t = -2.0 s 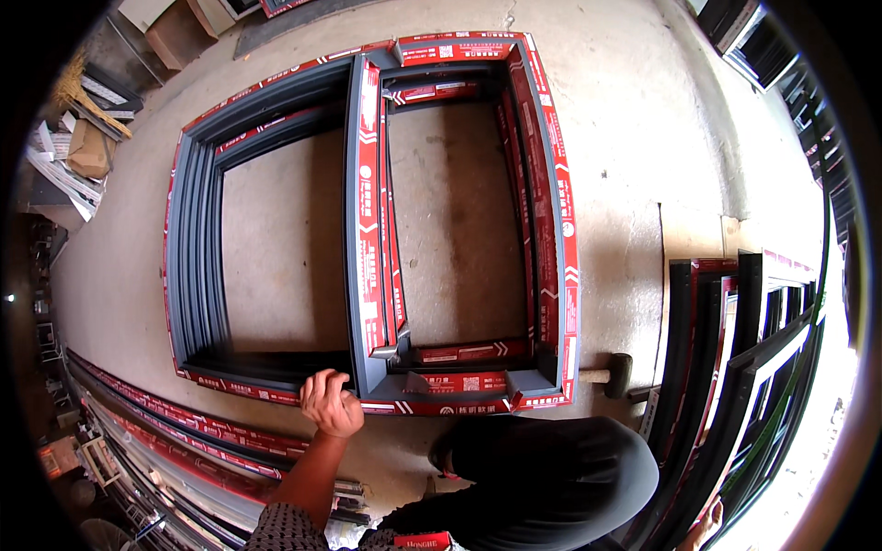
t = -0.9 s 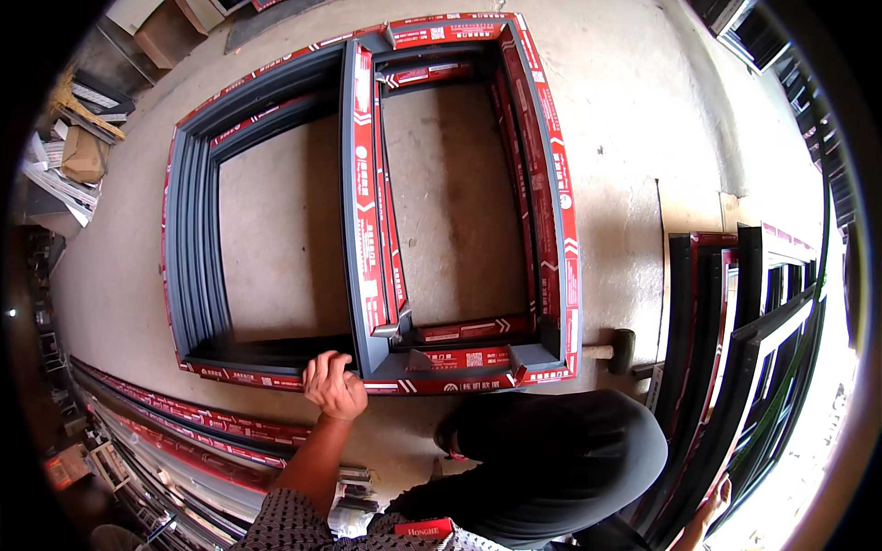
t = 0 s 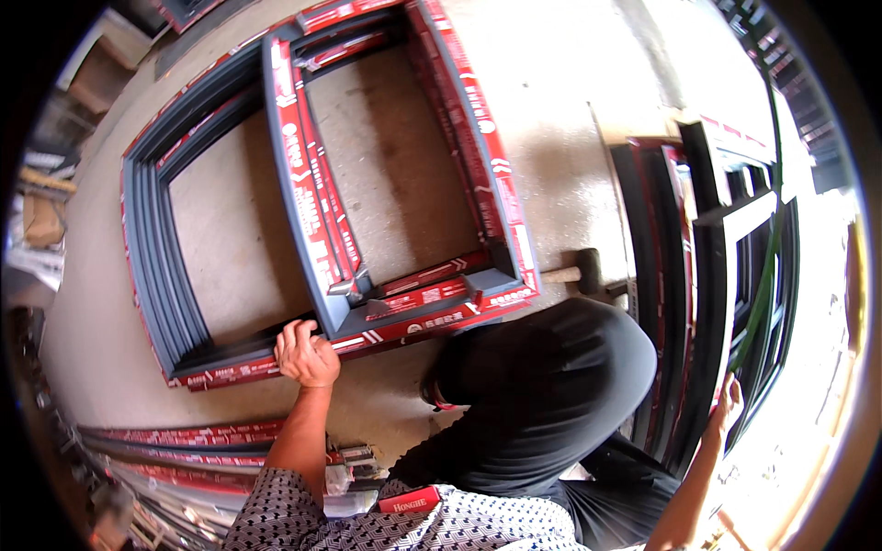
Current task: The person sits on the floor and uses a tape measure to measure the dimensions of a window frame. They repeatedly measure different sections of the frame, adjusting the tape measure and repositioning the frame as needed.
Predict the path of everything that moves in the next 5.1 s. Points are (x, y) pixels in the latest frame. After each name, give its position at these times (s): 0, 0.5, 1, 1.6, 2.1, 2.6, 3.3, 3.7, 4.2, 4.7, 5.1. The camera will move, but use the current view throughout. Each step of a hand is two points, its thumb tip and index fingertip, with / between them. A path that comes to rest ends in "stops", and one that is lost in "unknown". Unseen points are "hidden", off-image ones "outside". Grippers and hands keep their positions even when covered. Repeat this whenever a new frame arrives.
green tape measure: (776, 227) (752, 232) (749, 226) (758, 204) (772, 234) (758, 373) (713, 380) (694, 369) (685, 355) (673, 350) (672, 346)
left hand: (315, 336)/(312, 323) (304, 320)/(303, 311) (313, 297)/(302, 284) (350, 267)/(348, 255) (662, 209)/(660, 199) (760, 422)/(771, 424) (720, 414)/(720, 405) (714, 422)/(711, 410) (709, 425)/(707, 415) (702, 424)/(700, 417) (702, 422)/(700, 414)
right hand: (728, 374)/(722, 376) (721, 360)/(715, 364) (720, 348)/(713, 345) (721, 339)/(715, 338) (731, 376)/(724, 374) (707, 454)/(705, 453) (674, 507)/(672, 508) (665, 511)/(663, 514) (657, 517)/(656, 518) stops

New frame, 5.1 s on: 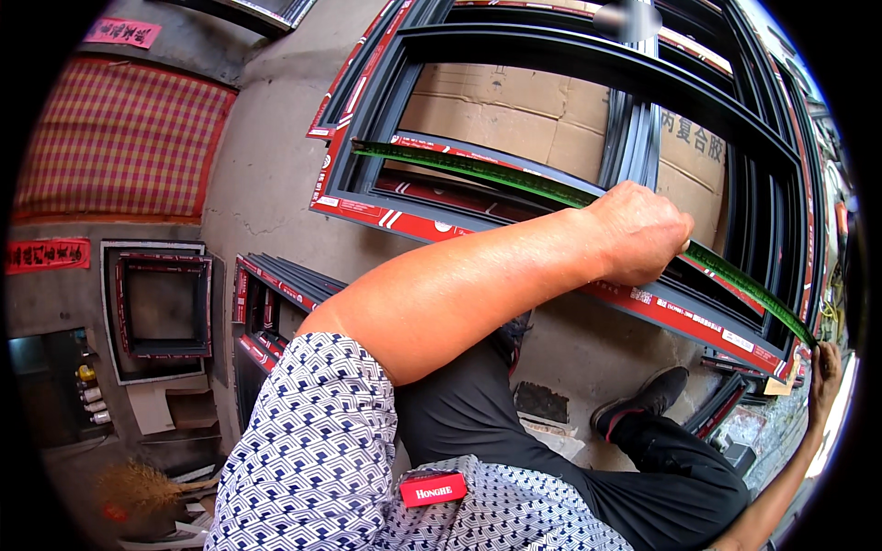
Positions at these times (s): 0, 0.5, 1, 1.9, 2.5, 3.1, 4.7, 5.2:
green tape measure: (593, 202) (676, 245) (707, 258) (741, 283) (753, 289) (749, 288) (571, 224) (568, 225)
left hand: (669, 248)/(658, 242) (671, 234)/(647, 225) (659, 226)/(633, 219) (649, 230)/(623, 225) (650, 228)/(624, 224) (644, 233)/(619, 234) (676, 269)/(651, 262) (673, 267)/(645, 263)
right hand: (820, 352)/(822, 351) (815, 349)/(817, 349) (816, 348)/(820, 345) (823, 361)/(828, 366) (824, 370)/(829, 383) (829, 370)/(834, 377) unknown

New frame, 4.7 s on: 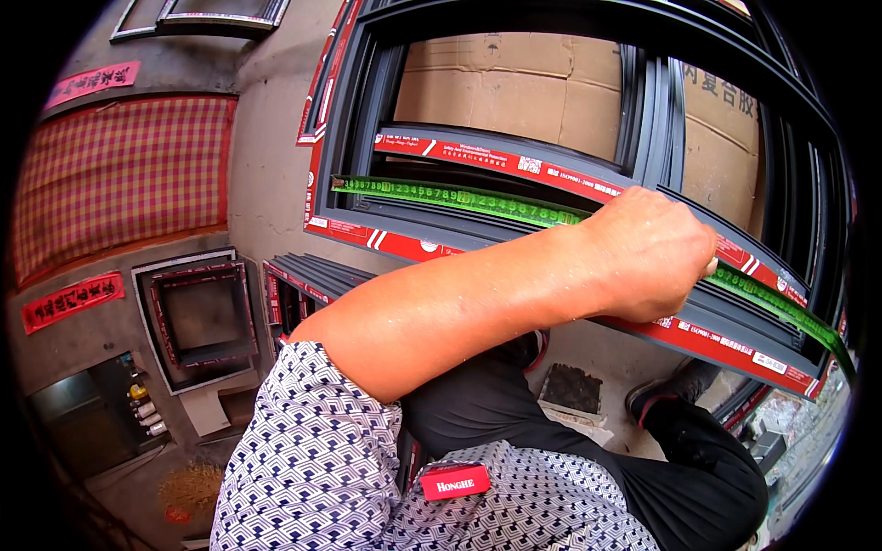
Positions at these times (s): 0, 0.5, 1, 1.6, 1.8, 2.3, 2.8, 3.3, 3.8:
green tape measure: (579, 220) (576, 221) (698, 267) (791, 308) (795, 314) stops
left hand: (704, 274)/(676, 262) (700, 272)/(669, 263) (686, 257)/(652, 250) (677, 240)/(639, 236) (672, 241)/(637, 237) (680, 244)/(640, 239) (677, 245)/(638, 240) (676, 242)/(636, 240) (675, 238)/(637, 237)

